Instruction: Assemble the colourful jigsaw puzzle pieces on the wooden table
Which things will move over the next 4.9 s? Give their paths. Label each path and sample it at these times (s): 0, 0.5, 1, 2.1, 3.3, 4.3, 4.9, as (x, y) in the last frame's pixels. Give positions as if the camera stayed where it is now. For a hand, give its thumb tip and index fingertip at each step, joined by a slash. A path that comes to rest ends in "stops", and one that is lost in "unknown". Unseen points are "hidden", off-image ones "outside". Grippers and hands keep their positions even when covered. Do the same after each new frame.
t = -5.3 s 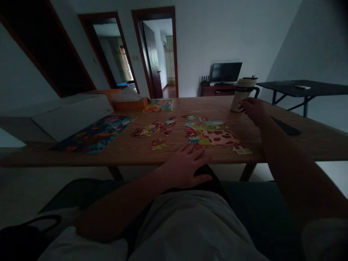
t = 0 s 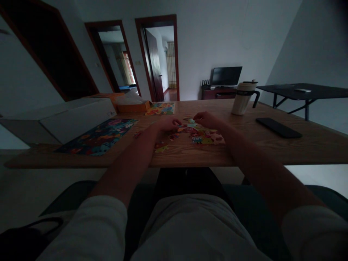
red patterned jigsaw piece: (183, 126) (188, 128) (187, 130) (184, 124) (189, 129) (185, 129) (183, 126)
left hand: (180, 129)/(181, 125) (187, 134)/(185, 129) (188, 135)/(187, 133) (180, 126)/(184, 123) (187, 134)/(188, 130) (184, 135)/(187, 125) (182, 132)/(185, 124)
right hand: (197, 121)/(193, 121) (196, 128)/(194, 128) (188, 132)/(188, 131) (189, 131)/(187, 128) (195, 129)/(193, 129) (192, 131)/(191, 129) (192, 133)/(191, 131)

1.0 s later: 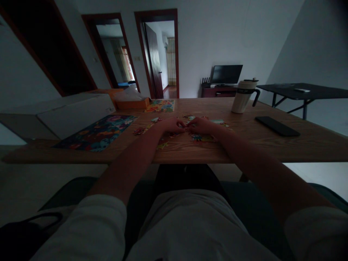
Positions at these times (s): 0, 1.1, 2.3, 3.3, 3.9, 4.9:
red patterned jigsaw piece: (186, 128) (183, 121) (188, 126) (184, 126) (182, 124) (148, 114)
left hand: (187, 132)/(186, 130) (179, 123)/(183, 120) (186, 131)/(187, 127) (183, 132)/(186, 122) (181, 129)/(184, 121) (145, 113)/(145, 111)
right hand: (187, 129)/(187, 128) (188, 129)/(186, 125) (194, 126)/(192, 126) (191, 129)/(190, 127) stops

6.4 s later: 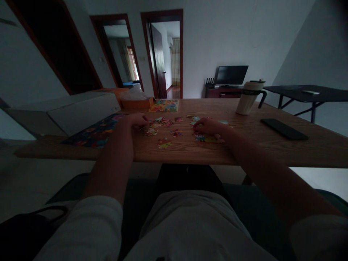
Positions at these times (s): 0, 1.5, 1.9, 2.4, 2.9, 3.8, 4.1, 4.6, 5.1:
red and white jigsaw piece: (166, 123) (168, 122) (167, 121) (166, 121) (165, 120) (191, 126) (192, 127) (192, 124) (180, 119)
left hand: (150, 126)/(148, 123) (170, 127)/(171, 117) (170, 127)/(171, 117) (169, 127)/(169, 117) (169, 128)/(169, 118) (191, 133)/(190, 130) (192, 131)/(191, 130) (193, 131)/(192, 128) (181, 127)/(183, 119)

